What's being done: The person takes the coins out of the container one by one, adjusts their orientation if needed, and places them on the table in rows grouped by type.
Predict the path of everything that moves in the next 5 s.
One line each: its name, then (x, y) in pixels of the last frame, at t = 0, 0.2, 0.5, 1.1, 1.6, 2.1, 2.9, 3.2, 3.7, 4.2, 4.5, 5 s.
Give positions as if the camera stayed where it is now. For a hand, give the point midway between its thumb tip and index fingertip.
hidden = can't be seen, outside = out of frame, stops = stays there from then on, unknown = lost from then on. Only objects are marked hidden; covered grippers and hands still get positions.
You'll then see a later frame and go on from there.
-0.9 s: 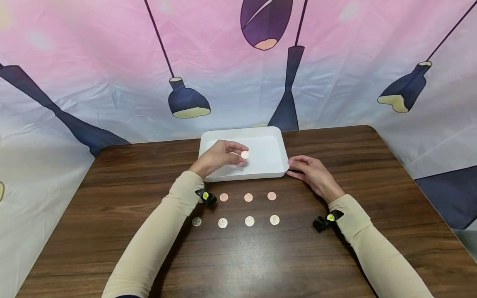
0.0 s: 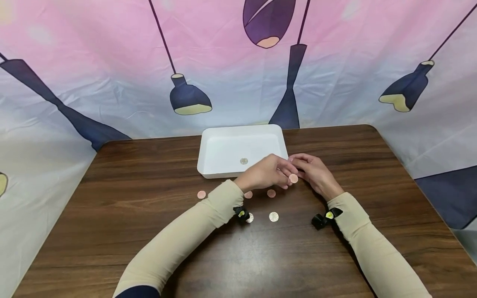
copper coin: (293, 178) (295, 187) (296, 192) stops
left hand: (288, 179) (290, 187) (292, 192) (291, 187) (260, 158) (235, 161) (237, 165) stops

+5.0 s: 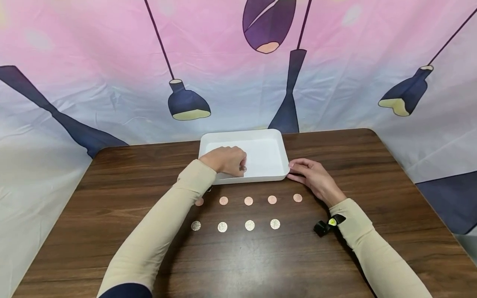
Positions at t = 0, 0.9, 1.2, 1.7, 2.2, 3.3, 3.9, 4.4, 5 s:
silver coin: (244, 169) (241, 168) (242, 168) (241, 168) (239, 169) (241, 158) (239, 157) (239, 158) (238, 148)
left hand: (235, 171) (234, 168) (235, 169) (234, 171) (233, 170) (236, 158) (234, 157) (234, 158) (233, 150)

